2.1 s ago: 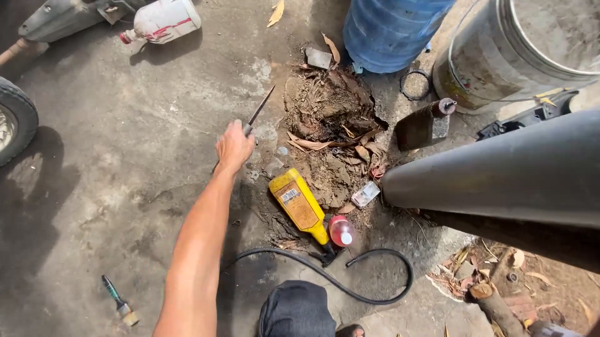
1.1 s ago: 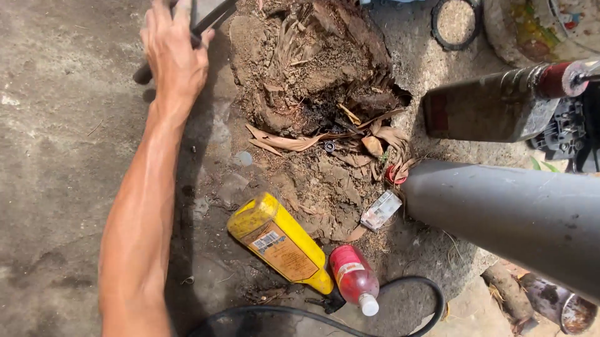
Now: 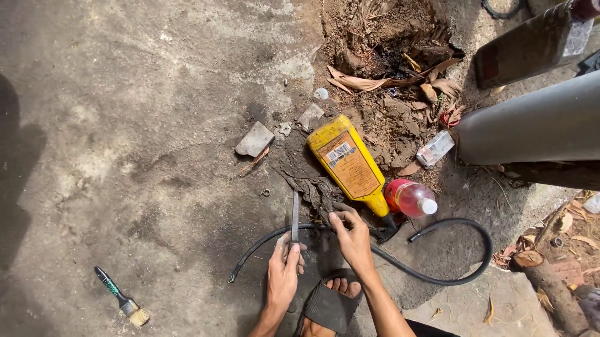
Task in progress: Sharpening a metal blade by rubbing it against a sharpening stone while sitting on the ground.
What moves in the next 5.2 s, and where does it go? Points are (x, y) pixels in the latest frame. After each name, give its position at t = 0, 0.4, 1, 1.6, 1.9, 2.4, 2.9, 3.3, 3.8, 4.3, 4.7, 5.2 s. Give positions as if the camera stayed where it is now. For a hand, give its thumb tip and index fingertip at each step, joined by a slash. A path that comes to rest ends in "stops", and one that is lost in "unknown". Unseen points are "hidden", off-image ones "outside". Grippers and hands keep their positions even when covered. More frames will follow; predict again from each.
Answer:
knife with dark handle: (294, 239) (318, 220) (316, 233) (291, 263) (312, 226) (288, 269) (215, 217) (217, 237) (232, 222) (235, 215) (238, 221) (237, 221)
flat gray sharpening stone: (254, 139) (254, 139) (254, 139) (254, 139) (254, 139) (254, 139) (247, 143) (228, 188) (239, 190) stops
dirty dark rag: (321, 197) (326, 203) (317, 199) (319, 198) (317, 194) (318, 191) (297, 190) stops
left hand: (296, 245)/(297, 232) (317, 229)/(316, 210) (315, 242)/(314, 225) (286, 269)/(291, 250) (310, 235)/(311, 217) (280, 275)/(283, 255) (219, 232)/(214, 221) (222, 254)/(212, 242) (234, 238)/(228, 226) (238, 230)/(230, 216) (241, 252)/(239, 233) (239, 251)/(237, 236)
right hand: (332, 215)/(330, 222) (336, 215)/(333, 217) (321, 212)/(321, 216) (331, 209)/(330, 213) (324, 209)/(320, 222) (325, 199)/(330, 202) (280, 142)/(245, 129) (244, 179)/(249, 186) (255, 204)/(256, 177) (251, 216)/(252, 183) (225, 245)/(229, 209) (222, 252)/(229, 214)

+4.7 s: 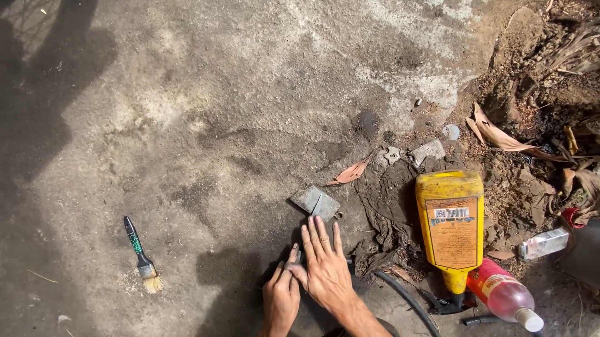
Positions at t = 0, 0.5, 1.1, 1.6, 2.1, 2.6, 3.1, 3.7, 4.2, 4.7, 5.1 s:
knife with dark handle: (304, 239) (304, 240) (304, 231) (302, 248) (307, 216) (305, 249) (303, 241) (268, 249) (291, 228) (300, 208) (301, 227)
left hand: (292, 270)/(297, 249) (294, 272)/(296, 253) (299, 254)/(294, 232) (299, 272)/(294, 251) (298, 248)/(296, 226) (300, 274)/(298, 259) (297, 268)/(299, 255) (270, 273)/(260, 249) (286, 259)/(289, 241) (294, 245)/(294, 227) (294, 259)/(295, 244)
right hand: (287, 266)/(304, 226) (281, 272)/(301, 231) (277, 256)/(303, 216) (278, 265)/(303, 228) (280, 240)/(306, 204) (278, 265)/(305, 227) (278, 260)/(305, 223) (324, 215)/(329, 206) (284, 248)/(295, 218) (287, 227)/(301, 199) (290, 241)/(302, 212)

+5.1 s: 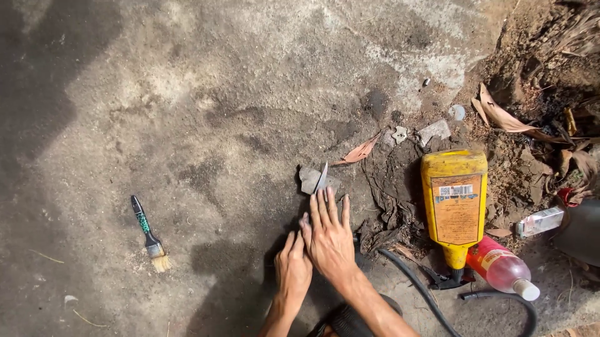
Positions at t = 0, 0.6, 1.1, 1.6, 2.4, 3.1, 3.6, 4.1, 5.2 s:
knife with dark handle: (310, 206) (311, 189) (310, 228) (309, 213) (310, 189) (324, 262) (356, 302) (331, 274) (314, 199)
left hand: (303, 237)/(303, 223) (300, 226)/(304, 211) (303, 253)/(301, 239) (303, 245)/(302, 230) (302, 230)/(303, 215) (315, 280)/(329, 253) (328, 311)/(357, 297) (327, 297)/(324, 266) (314, 227)/(311, 207)
right hand: (301, 219)/(312, 191) (301, 207)/(311, 183) (301, 233)/(311, 207) (303, 226)/(310, 200) (303, 206)/(310, 184) (371, 221)/(359, 191) (399, 270)/(381, 240) (369, 236)/(364, 223) (327, 224)/(316, 197)

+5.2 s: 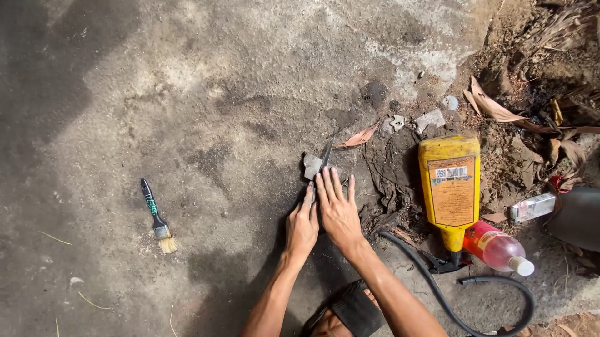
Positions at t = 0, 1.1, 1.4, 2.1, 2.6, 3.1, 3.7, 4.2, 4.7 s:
knife with dark handle: (316, 182) (318, 187) (316, 205) (314, 228) (319, 187) (318, 201) (319, 212) (318, 207) (321, 181)
left hand: (316, 207)/(313, 188) (313, 217)/(310, 196) (313, 233)/(309, 213) (312, 247)/(308, 227) (316, 216)/(314, 195) (315, 228)/(311, 208) (318, 232)/(313, 211) (316, 228)/(313, 209) (316, 207)/(314, 186)
right hand: (328, 206)/(317, 180) (320, 211)/(316, 185) (322, 229)/(316, 201) (320, 243)/(315, 217) (325, 212)/(318, 186) (322, 223)/(318, 197) (326, 228)/(320, 201) (323, 226)/(317, 200) (323, 203)/(318, 176)

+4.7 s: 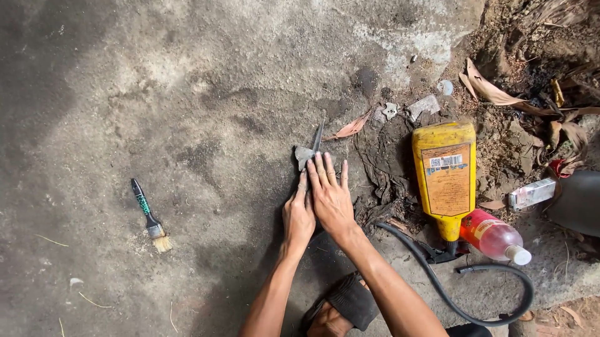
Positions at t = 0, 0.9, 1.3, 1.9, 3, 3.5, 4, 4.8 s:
knife with dark handle: (310, 170) (294, 233) (301, 209) (305, 178) hidden hidden (313, 171) (314, 193)
left hand: (307, 198)/(304, 176) (299, 247)/(296, 251) (292, 227)/(292, 213) (300, 205)/(301, 202) unknown
right hand: (314, 193)/(307, 166) (324, 245)/(321, 214) (298, 220)/(300, 192) (297, 194)/(304, 167) unknown

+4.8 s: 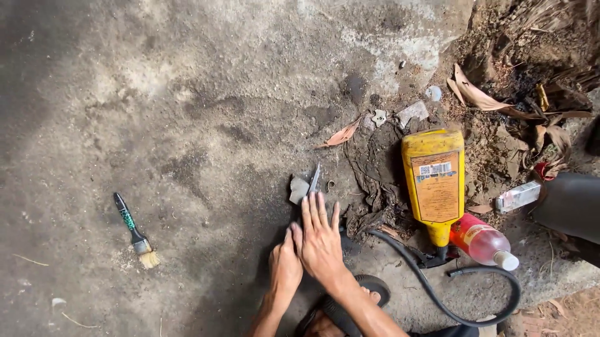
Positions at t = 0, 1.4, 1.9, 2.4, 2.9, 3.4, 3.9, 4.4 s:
knife with dark handle: (305, 210) (290, 218) (290, 199) (291, 245) (287, 230) (334, 273) (338, 276) (326, 279)
left hand: (298, 245)/(293, 233) (282, 244)/(281, 237) (285, 237)/(282, 232) (285, 262)/(281, 253) (287, 250)/(291, 244) (311, 288)/(321, 267) (316, 290)/(335, 277) (310, 289)/(325, 281)
right hand: (292, 232)/(303, 203) (275, 237)/(288, 208) (276, 226)/(288, 197) (276, 254)/(289, 224) (322, 201)/(316, 170) (378, 232)/(365, 224) (381, 236)/(372, 233) (368, 232)/(358, 217)

